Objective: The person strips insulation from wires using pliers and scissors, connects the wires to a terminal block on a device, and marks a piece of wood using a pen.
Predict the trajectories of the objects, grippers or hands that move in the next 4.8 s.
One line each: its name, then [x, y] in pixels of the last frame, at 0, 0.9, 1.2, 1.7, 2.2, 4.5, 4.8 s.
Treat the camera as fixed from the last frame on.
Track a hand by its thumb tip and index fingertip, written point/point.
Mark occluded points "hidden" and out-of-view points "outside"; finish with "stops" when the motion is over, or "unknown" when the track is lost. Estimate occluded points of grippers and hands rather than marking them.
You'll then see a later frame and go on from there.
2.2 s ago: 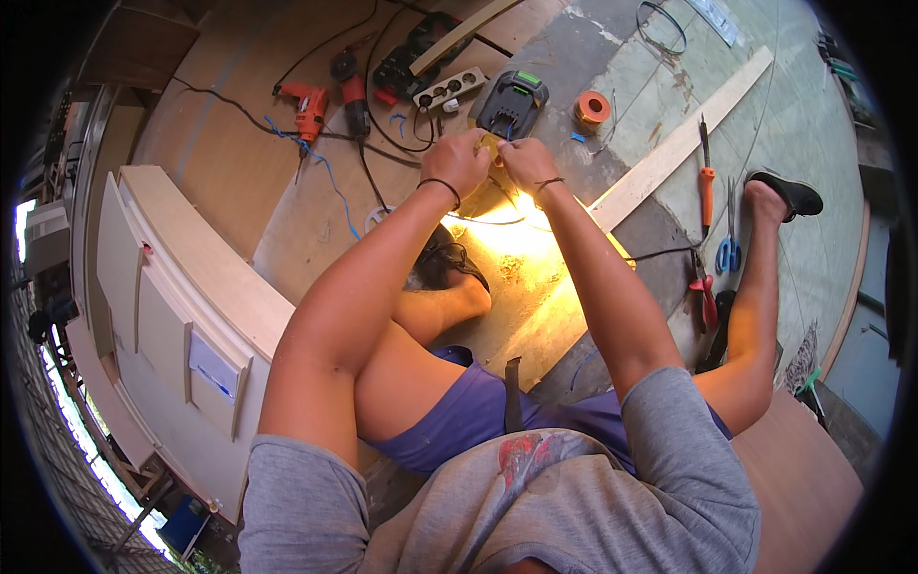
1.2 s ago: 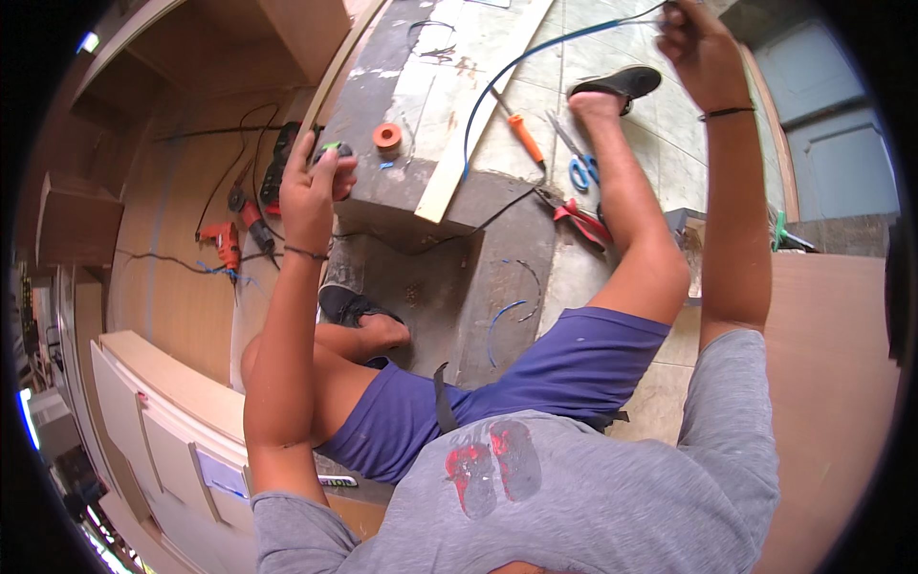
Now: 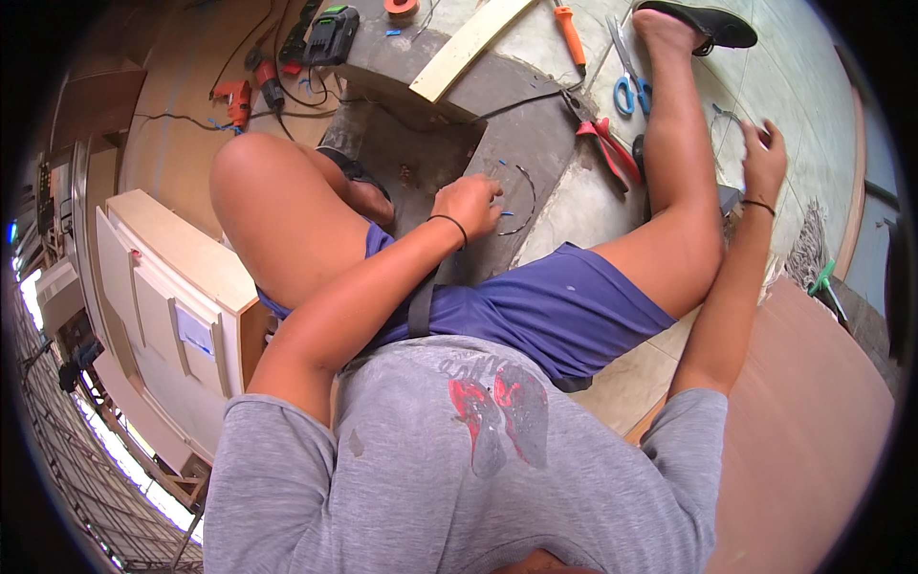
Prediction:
red-handled pliers: [598, 135] [598, 135] [598, 135] [598, 135] [579, 108] [482, 194] [478, 194]
long blue wire: [729, 115] [710, 119] stops
short black wire: [531, 195] [506, 179] [509, 179] [479, 169] [439, 115] [355, 169] [358, 175]
left hand: [496, 209]/[496, 194] [482, 180]/[481, 173] [477, 165]/[478, 162] [487, 144]/[498, 142] [458, 123]/[466, 127] [415, 174]/[422, 167] [421, 180]/[424, 176]
right hand: [741, 121]/[760, 122] [521, 173]/[530, 172] [527, 187]/[535, 184] [488, 154]/[498, 164] [561, 111]/[583, 96] [468, 239]/[454, 171] [464, 237]/[451, 172]

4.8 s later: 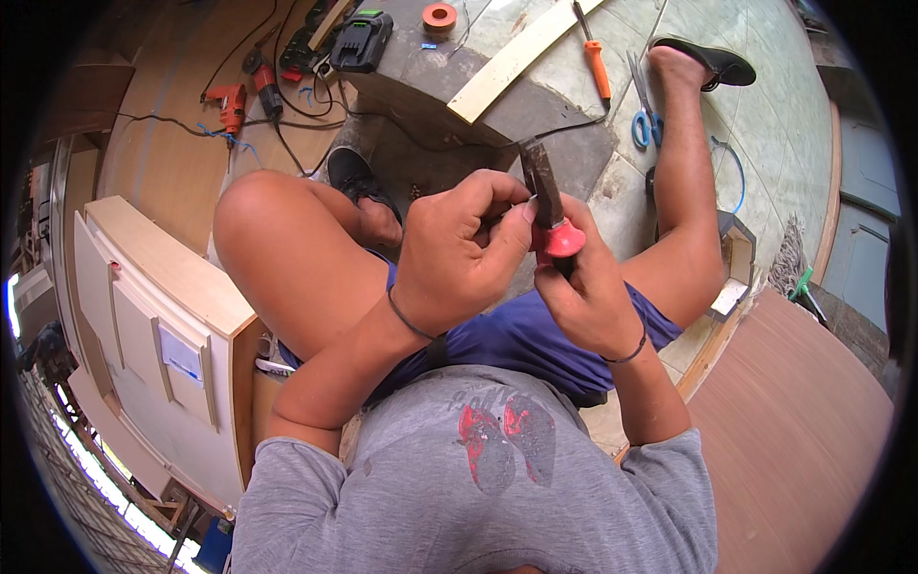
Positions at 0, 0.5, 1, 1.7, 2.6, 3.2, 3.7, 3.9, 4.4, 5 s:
red-handled pliers: [552, 222] [549, 238] [551, 253] [555, 264] [557, 255] [546, 255] [549, 259] [550, 260] [589, 221] [651, 216]
short black wire: [529, 199] [524, 221] [530, 237] [537, 251] [553, 242] hidden hidden hidden [543, 215] [550, 201]
left hand: [528, 207]/[525, 203] [524, 234]/[514, 223] [516, 250]/[509, 245] [515, 266]/[507, 262] [525, 256]/[528, 253] [532, 263]/[522, 255] [541, 265]/[539, 254] [543, 266]/[545, 253] [523, 235]/[507, 241] [545, 190]/[542, 187]
right hand: [544, 263]/[538, 200] [550, 276]/[543, 222] [554, 291]/[540, 237] [567, 307]/[540, 251] [560, 288]/[544, 227] [530, 266]/[540, 234] [528, 271]/[534, 240] [529, 275]/[531, 242] [555, 247]/[568, 205] [628, 223]/[638, 195]

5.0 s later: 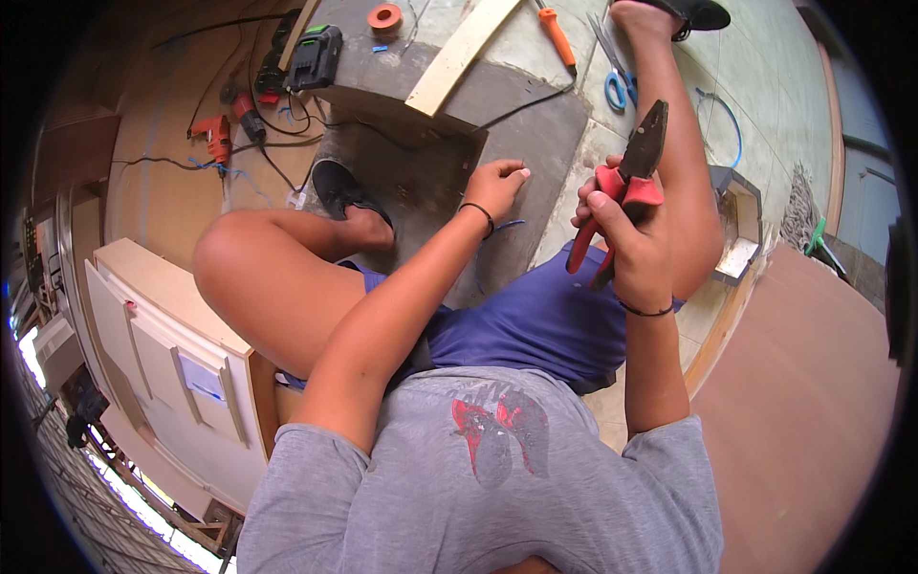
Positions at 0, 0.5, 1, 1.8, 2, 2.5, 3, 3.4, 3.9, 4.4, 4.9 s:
red-handled pliers: [628, 182] [639, 185] [633, 200] [558, 208] [537, 209] [514, 219] [514, 231] [514, 239] [507, 254] [510, 258] [507, 264]
short black wire: [522, 182] [502, 200] stops
short blue wire: [502, 227] [496, 218] [490, 211] [487, 181] [475, 187] [452, 199] [452, 215] [444, 220] hidden hidden hidden
left hand: [525, 171]/[522, 169] [509, 235]/[508, 228] [516, 236]/[516, 233] [488, 184]/[500, 178] [481, 193]/[495, 194] [479, 204]/[486, 200] [482, 218]/[490, 208] [488, 230]/[481, 224] [490, 257]/[464, 253] [498, 266]/[463, 262] [492, 275]/[461, 272]
right hand: [595, 193]/[606, 161] [606, 197]/[615, 168] [602, 208]/[613, 177] [561, 249]/[549, 194] [544, 249]/[532, 195] [523, 245]/[521, 191] [527, 249]/[524, 194] [507, 263]/[512, 218] [506, 276]/[510, 236] [502, 282]/[506, 240] unknown

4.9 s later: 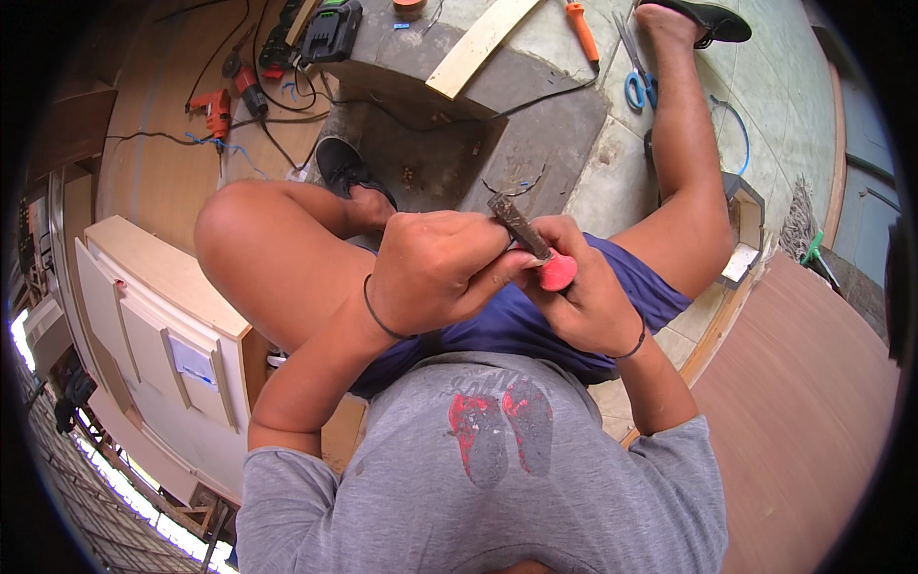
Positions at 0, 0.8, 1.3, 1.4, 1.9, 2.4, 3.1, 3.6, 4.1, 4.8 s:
red-handled pliers: [545, 255] [540, 265] [540, 250] [542, 242] [550, 216] [550, 181] [550, 181] [550, 181] [542, 166] [515, 159]
blue-handled scissors: [637, 75] [637, 75] [637, 75] [637, 75] [637, 75] [637, 75] [621, 71] [616, 78] [601, 83] [601, 83]
short blue wire: hidden hidden [496, 254] [488, 240] [490, 202] [469, 172] [420, 148] [410, 252] [424, 143] [400, 291]
left hand: [523, 264]/[491, 259] [527, 274]/[482, 278] [520, 265]/[470, 268] [515, 262]/[462, 261] [482, 204]/[486, 207] [473, 179]/[485, 181] [425, 151]/[436, 149] [415, 153]/[433, 152] [416, 148]/[433, 145] [435, 177]/[457, 194]

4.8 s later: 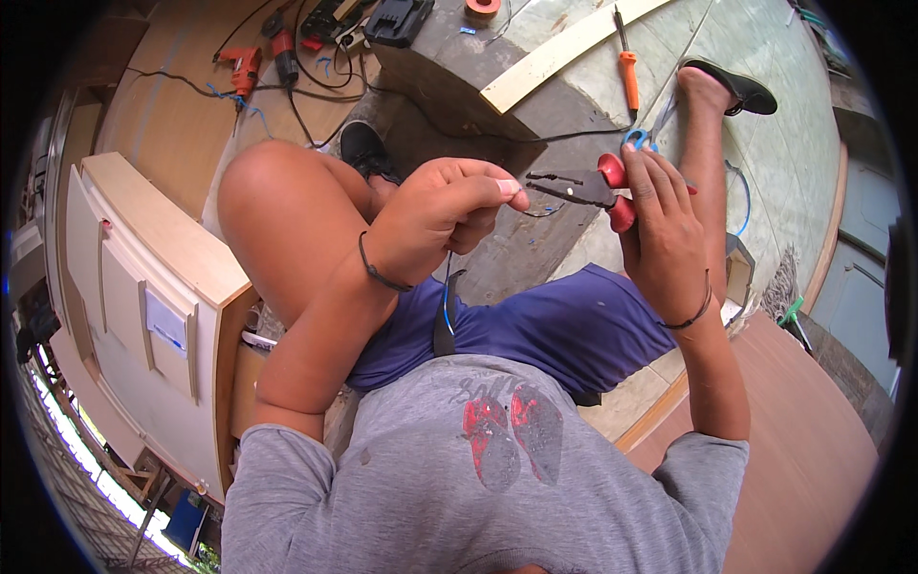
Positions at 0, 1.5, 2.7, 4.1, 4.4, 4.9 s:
red-handled pliers: [602, 189] [591, 304] [627, 236] [621, 264] [616, 275] [625, 266]
short blue wire: [448, 287] [544, 239] [545, 219] [540, 245] [472, 163] [471, 183]
left hand: [507, 185]/[521, 206] [530, 247]/[535, 241] [535, 220]/[538, 240] [528, 251]/[529, 243] [531, 256]/[534, 250] [536, 256]/[535, 249]
right hand: [629, 208]/[628, 144] [610, 348]/[574, 316] [646, 244]/[649, 202] [633, 276]/[634, 247] [632, 295]/[625, 269] [638, 278]/[638, 254]

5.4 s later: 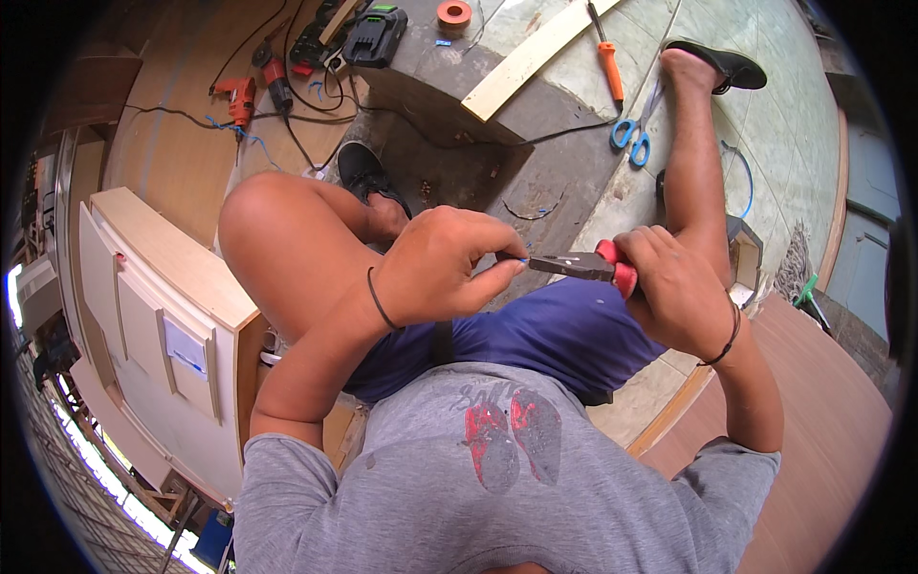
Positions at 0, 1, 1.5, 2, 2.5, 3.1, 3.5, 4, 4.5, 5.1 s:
red-handled pliers: [600, 267] [599, 274] [633, 224] [651, 192] [659, 202] [649, 208] [641, 205] [655, 201] [646, 202] [635, 201]
short black wire: [529, 217] [529, 217] [529, 217] [529, 217] [523, 191] [515, 159] [554, 190] [564, 213] [514, 263] [483, 264]
short blue wire: [521, 260] [386, 212] [518, 218] hidden hidden [540, 202] hidden hidden hidden hidden
left hand: [514, 267]/[516, 258] [513, 258]/[519, 251] [508, 225]/[514, 200] [552, 207]/[539, 196] [537, 204]/[537, 197] [526, 204]/[532, 194] [535, 193]/[534, 190] [577, 155]/[569, 168] [564, 186]/[560, 202] [551, 190]/[547, 205]
right hand: [633, 284]/[622, 253] [636, 292]/[620, 262] [651, 264]/[636, 218] [642, 214]/[631, 174] [650, 224]/[642, 184] [640, 227]/[631, 187] [632, 229]/[624, 189] [661, 225]/[680, 177] [665, 220]/[681, 166] [661, 213]/[666, 163]

